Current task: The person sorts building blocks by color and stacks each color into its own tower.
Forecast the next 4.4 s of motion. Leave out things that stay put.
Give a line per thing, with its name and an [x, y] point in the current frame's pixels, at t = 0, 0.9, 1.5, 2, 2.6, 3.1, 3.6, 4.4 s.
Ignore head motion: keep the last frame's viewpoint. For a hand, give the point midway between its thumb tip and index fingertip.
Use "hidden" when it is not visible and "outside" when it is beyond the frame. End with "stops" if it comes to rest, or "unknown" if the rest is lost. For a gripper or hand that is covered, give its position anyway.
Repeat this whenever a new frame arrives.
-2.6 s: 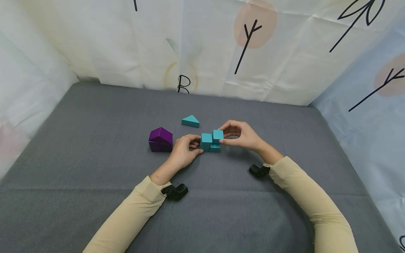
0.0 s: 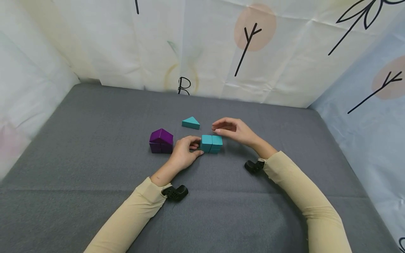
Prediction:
teal triangular block: [191, 123] [191, 123] [191, 123] [191, 123] [197, 122] [203, 122] [208, 122] [215, 125]
right hand: [215, 129] [200, 121] [194, 121] [192, 122] [195, 121] [202, 121] [207, 121] [215, 126]

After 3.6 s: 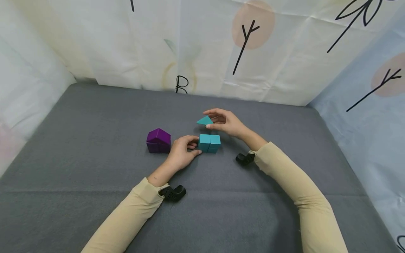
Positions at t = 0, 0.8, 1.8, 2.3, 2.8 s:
teal triangular block: [206, 121] [213, 125] [210, 135] stops
right hand: [205, 120] [212, 126] [211, 136] stops

